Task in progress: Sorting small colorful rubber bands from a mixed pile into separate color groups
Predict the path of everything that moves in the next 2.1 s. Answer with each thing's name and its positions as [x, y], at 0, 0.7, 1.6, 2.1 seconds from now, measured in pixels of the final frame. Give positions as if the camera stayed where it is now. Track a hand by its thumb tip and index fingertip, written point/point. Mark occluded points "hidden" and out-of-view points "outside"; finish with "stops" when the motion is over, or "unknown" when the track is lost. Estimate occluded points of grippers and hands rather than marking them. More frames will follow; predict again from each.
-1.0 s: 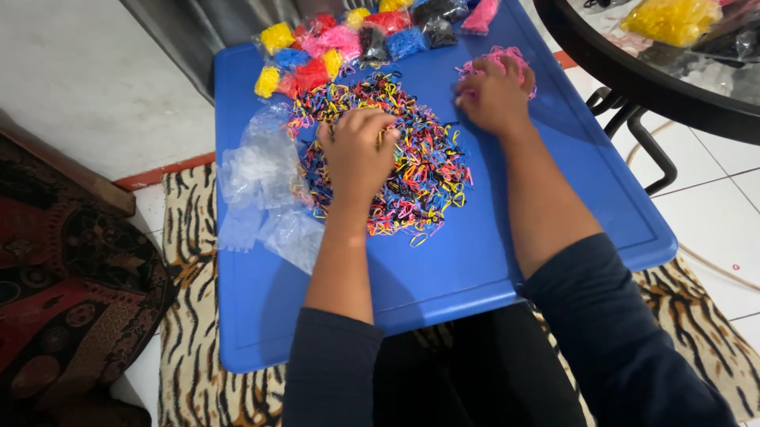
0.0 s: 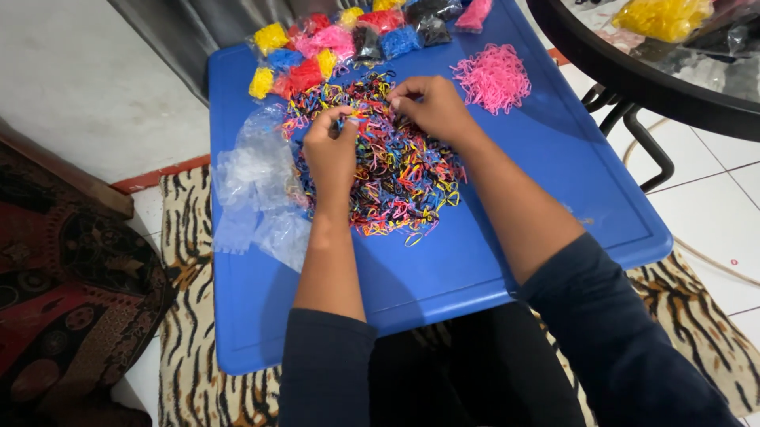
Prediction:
small pink rubber band: hidden [370, 111] [388, 107] hidden
left hand: [351, 123]/[354, 112] [360, 122]/[363, 111] [368, 119]/[367, 116] [378, 129]/[373, 112]
right hand: [392, 99]/[389, 102] [375, 106]/[363, 98] [393, 98]/[387, 97] [484, 78]/[474, 75]

